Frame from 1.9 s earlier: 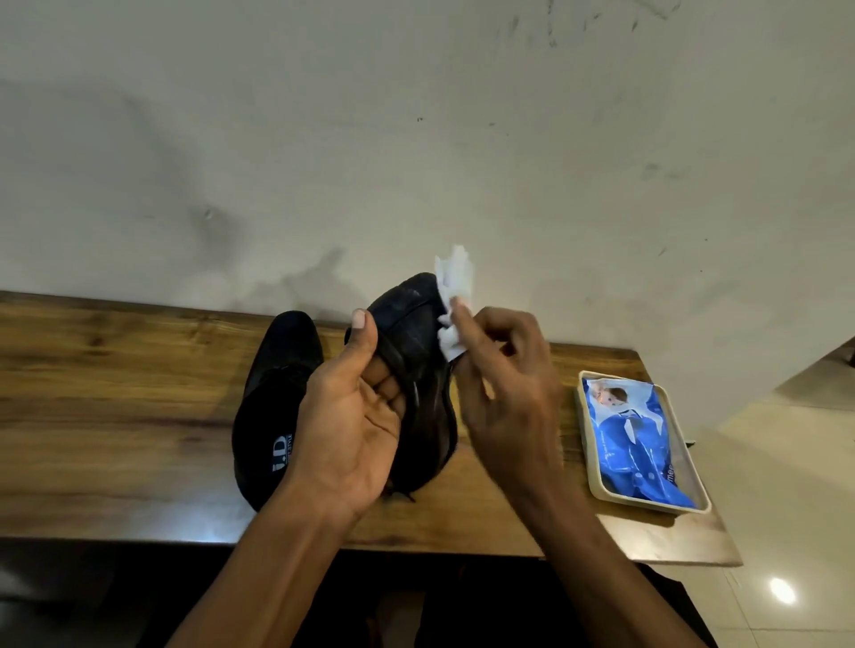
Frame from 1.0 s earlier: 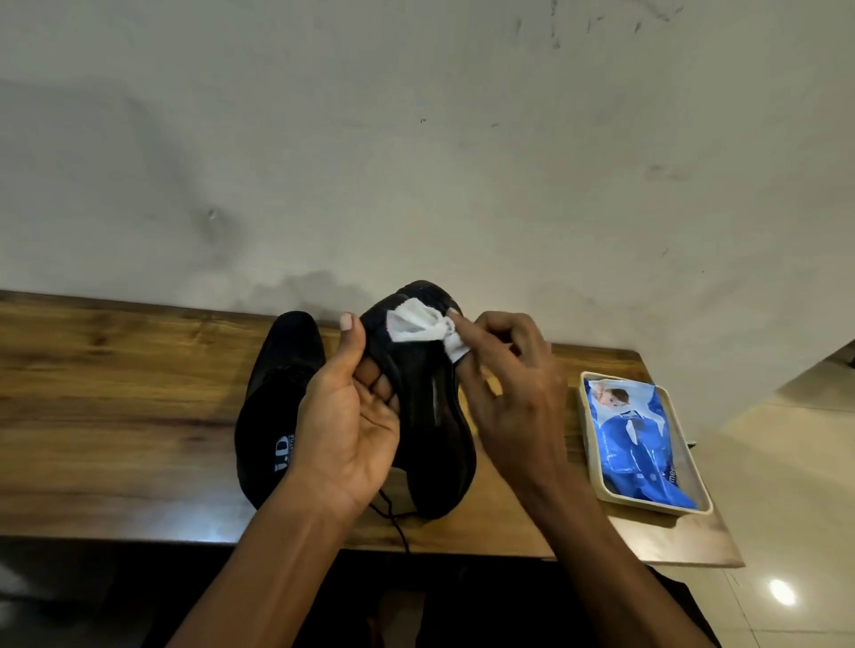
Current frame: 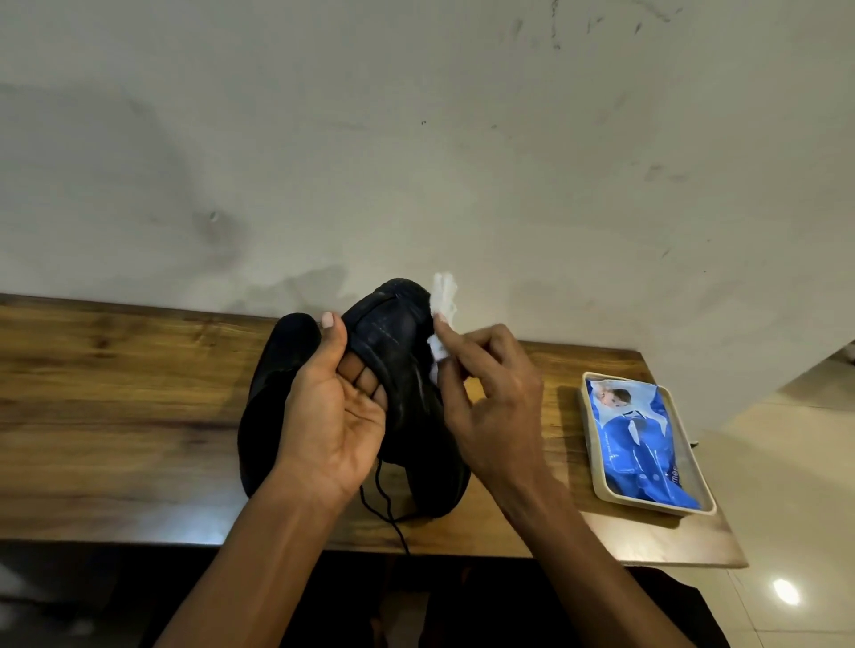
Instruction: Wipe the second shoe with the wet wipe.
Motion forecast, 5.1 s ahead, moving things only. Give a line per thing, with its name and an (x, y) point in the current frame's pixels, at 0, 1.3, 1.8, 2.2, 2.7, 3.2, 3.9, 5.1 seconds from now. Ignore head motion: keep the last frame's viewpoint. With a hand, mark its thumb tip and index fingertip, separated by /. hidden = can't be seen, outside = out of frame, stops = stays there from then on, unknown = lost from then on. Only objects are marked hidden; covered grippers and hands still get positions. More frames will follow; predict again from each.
black lace-up shoe: (410, 390) (380, 394) (379, 396) (366, 389) (360, 393) (357, 395) (370, 385) (377, 392)
white wet wipe: (442, 314) (370, 328) (398, 346) (403, 372) (423, 406) (380, 312) (395, 329) (405, 390)
left hand: (341, 312)/(387, 313) (353, 322)/(388, 324) (332, 326)/(361, 319) (326, 323)/(351, 318) (327, 340)/(328, 336) (339, 360)/(352, 342) (335, 353)/(348, 338) (321, 359)/(332, 356)
right hand: (447, 355)/(445, 316) (396, 362)/(381, 337) (413, 372)/(414, 358) (405, 403)/(403, 384) (423, 431)/(422, 416) (380, 338)/(373, 309) (398, 358)/(388, 330) (412, 424)/(405, 401)

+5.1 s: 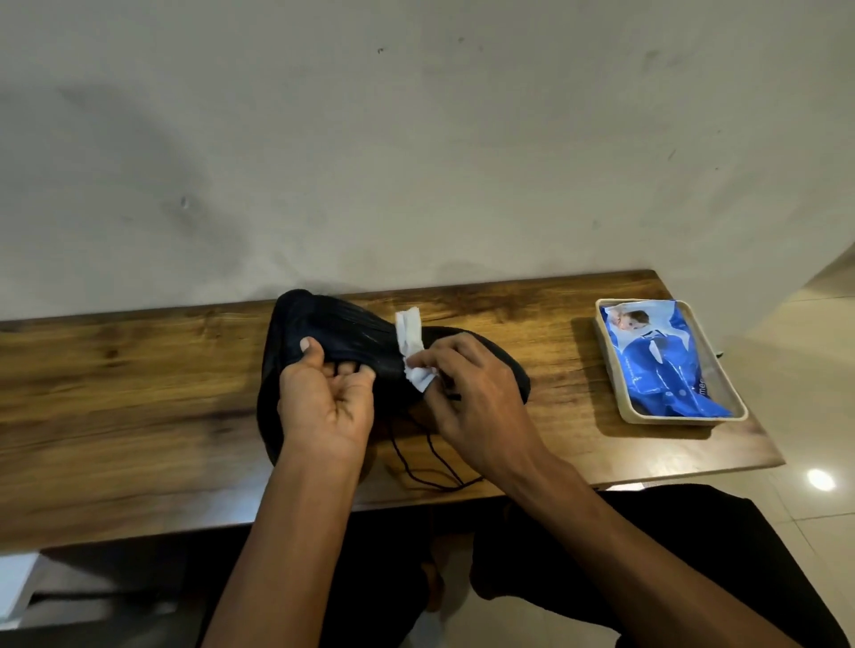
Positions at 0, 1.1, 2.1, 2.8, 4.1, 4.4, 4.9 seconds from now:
black lace-up shoe: (385, 354) (402, 354) (464, 302) (478, 271) (437, 285) (441, 277) (430, 295)
white wet wipe: (413, 347) (469, 361) (481, 313) (530, 270) (456, 355) (441, 306) (450, 279)
left hand: (322, 330)/(332, 326) (348, 322)/(354, 318) (450, 304)/(450, 314) (456, 287)/(466, 273) (374, 279)/(423, 269) (386, 284)/(440, 275) (363, 285)/(413, 267)
right hand: (426, 380)/(415, 358) (477, 386)/(462, 376) (486, 336)/(473, 301) (532, 296)/(529, 263) (457, 366)/(445, 347) (447, 324)/(434, 304) (453, 302)/(444, 275)

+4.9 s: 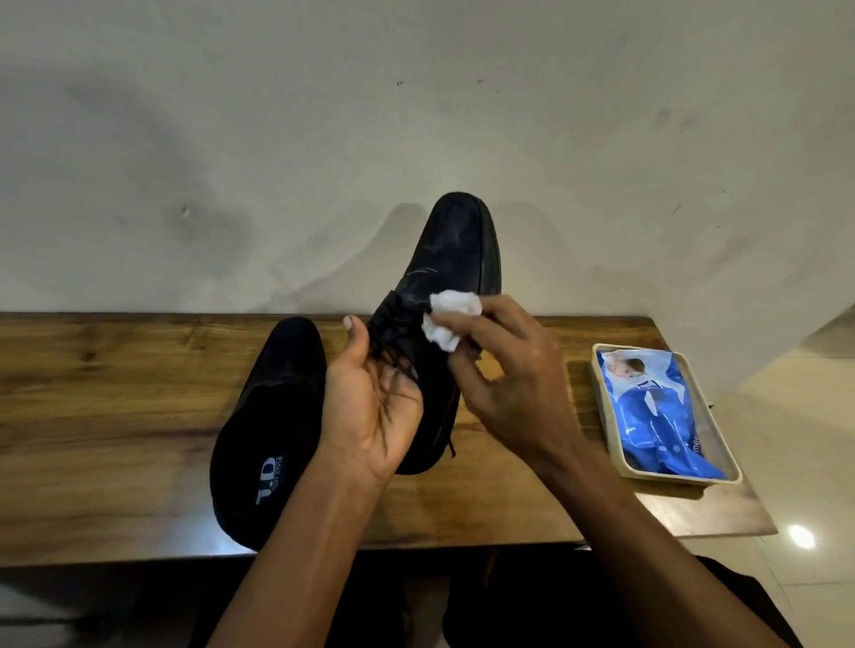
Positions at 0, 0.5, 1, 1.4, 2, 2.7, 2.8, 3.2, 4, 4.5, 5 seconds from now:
black lace-up shoe: (427, 331) (433, 327) (439, 355) (430, 364) (426, 376) (403, 387) (400, 388) (425, 382) (406, 356) (393, 348) (383, 344)
white wet wipe: (450, 317) (445, 371) (462, 326) (481, 297) (487, 289) (461, 312) (431, 328) (528, 301) (466, 317) (446, 359) (425, 368)
left hand: (359, 315)/(413, 300) (354, 327)/(404, 315) (377, 340)/(436, 332) (407, 346)/(439, 343) (430, 355)/(454, 371) (458, 370)/(432, 427) (459, 373)/(435, 427) (463, 373)/(444, 431) (396, 345)/(416, 335) (360, 340)/(397, 326) (338, 333)/(381, 318)
right hand: (452, 341)/(444, 312) (450, 394)/(436, 362) (471, 347)/(457, 322) (488, 315)/(486, 291) (497, 308)/(488, 288) (472, 312)/(457, 302) (451, 323)/(430, 314) (534, 298)/(528, 290) (465, 339)/(456, 313) (451, 377)/(442, 363) (430, 384)/(419, 366)

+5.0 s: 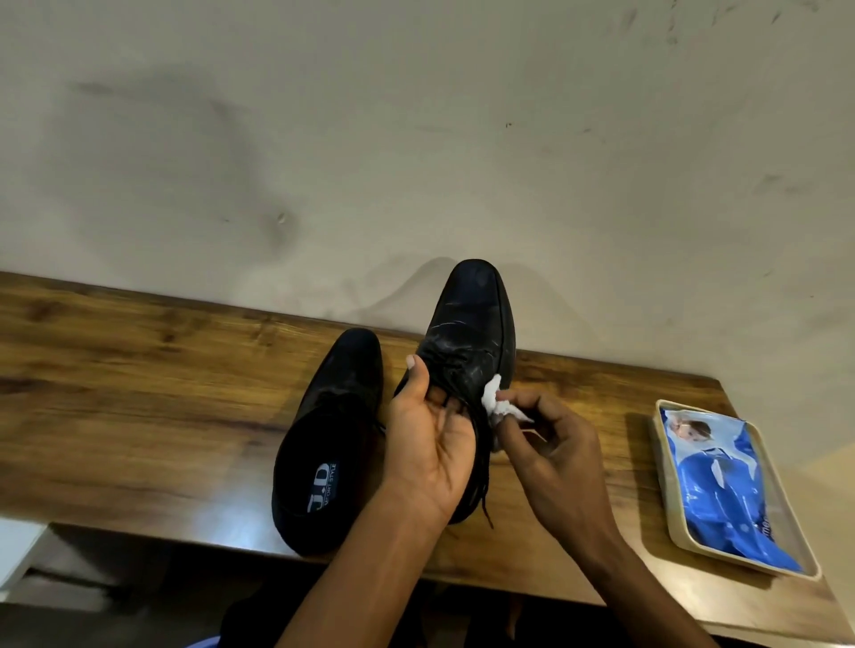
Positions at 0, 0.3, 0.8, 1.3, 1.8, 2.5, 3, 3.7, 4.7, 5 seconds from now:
black lace-up shoe: (461, 371) (472, 373) (475, 380) (486, 386) (475, 383) (455, 400) (459, 398) (483, 376) (488, 396) (467, 381)
white wet wipe: (498, 402) (498, 369) (513, 402) (524, 336) (498, 346) (480, 328) (448, 364) (536, 320) (525, 314) (516, 428)
left hand: (420, 355)/(460, 346) (449, 361)/(490, 361) (439, 363)/(488, 358) (459, 374)/(502, 366) (474, 378)/(510, 366) (494, 380)/(528, 396) (510, 393)/(510, 450) (479, 361)/(511, 381) (420, 374)/(472, 363) (403, 372)/(447, 355)
right hand: (501, 418)/(494, 399) (505, 388)/(497, 364) (517, 421)/(509, 399) (536, 348)/(525, 331) (520, 362)/(495, 344) (505, 344)/(479, 331) (476, 348)/(436, 353) (544, 330)/(531, 312) (537, 324)/(521, 304) (521, 442)/(512, 429)

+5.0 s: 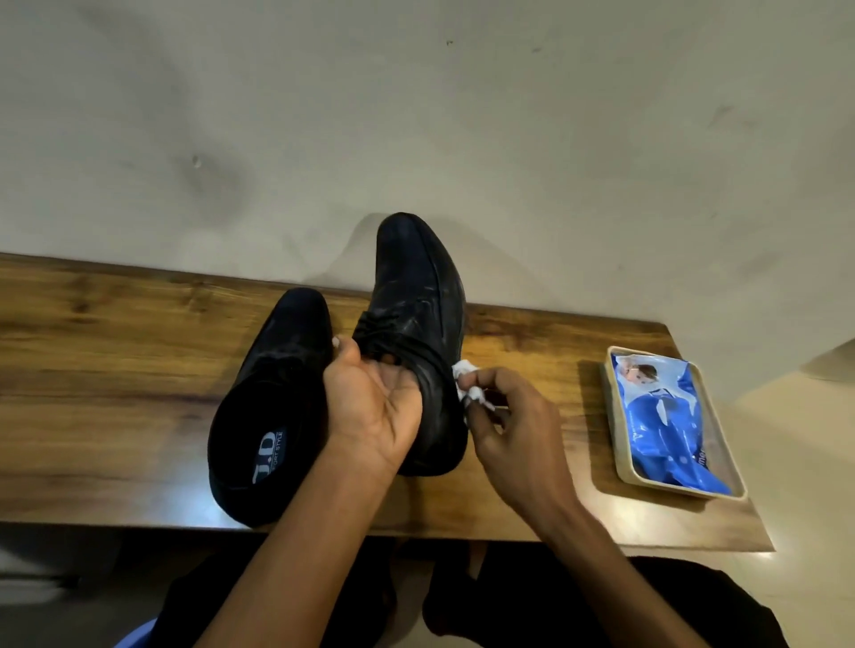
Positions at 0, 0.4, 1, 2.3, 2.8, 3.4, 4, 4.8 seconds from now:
black lace-up shoe: (417, 337) (429, 345) (420, 351) (442, 388) (436, 387) (461, 379) (497, 346) (496, 382)
white wet wipe: (468, 382) (459, 376) (457, 441) (481, 448) (479, 427) (515, 413) (509, 375) (508, 378)
left hand: (345, 330)/(394, 311) (364, 336)/(417, 317) (361, 342)/(400, 325) (417, 454)/(436, 436) (410, 448)/(426, 429) (469, 394)/(485, 372) (486, 334)/(513, 320) (506, 324)/(515, 339)
right hand: (473, 396)/(463, 384) (470, 396)/(456, 373) (457, 458)/(452, 448) (477, 451)/(478, 438) (478, 431)/(478, 413) (518, 430)/(513, 407) (513, 397)/(509, 361) (519, 388)/(512, 365)

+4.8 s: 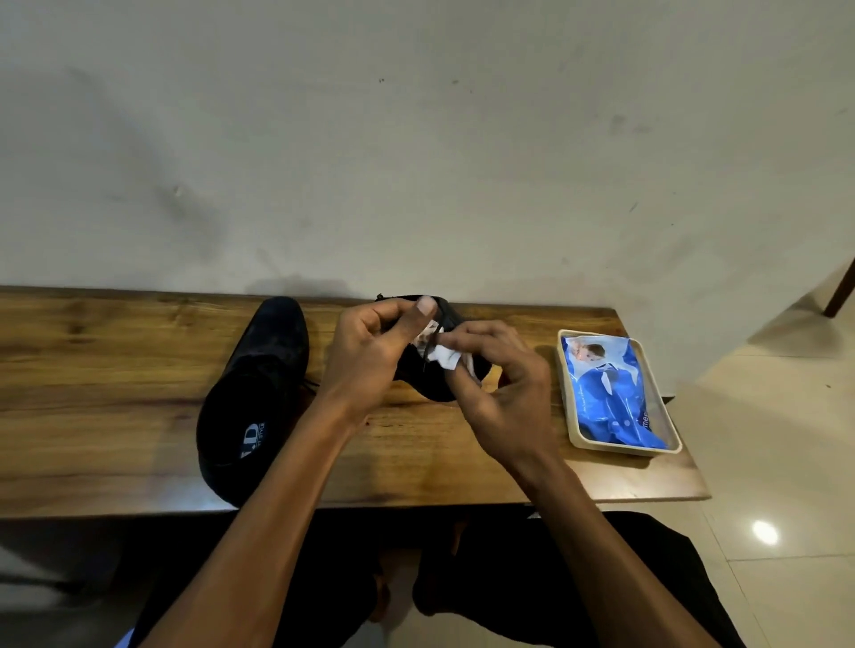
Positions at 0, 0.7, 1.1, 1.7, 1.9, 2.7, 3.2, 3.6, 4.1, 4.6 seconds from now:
black lace-up shoe: (427, 350) (401, 358) (411, 351) (420, 336) (421, 338) (391, 338) (392, 342) (395, 318) (397, 337) (404, 327)
white wet wipe: (440, 347) (450, 363) (463, 346) (465, 310) (464, 309) (462, 342) (426, 297) (400, 349) (441, 265) (450, 280)
left hand: (429, 301)/(442, 315) (398, 319)/(403, 308) (397, 305)/(406, 300) (411, 284)/(411, 281) (412, 284)/(412, 280) (352, 269)/(357, 276) (361, 262)/(366, 275) (353, 252)/(361, 261) (346, 265)/(368, 273) (352, 271)/(371, 275)
right hand: (449, 355)/(441, 337) (447, 382)/(439, 368) (466, 349)/(452, 338) (472, 333)/(470, 313) (472, 331)/(468, 312) (464, 329)/(447, 320) (457, 323)/(440, 297) (422, 371)/(409, 358) (456, 305)/(446, 272) (454, 312)/(453, 285)

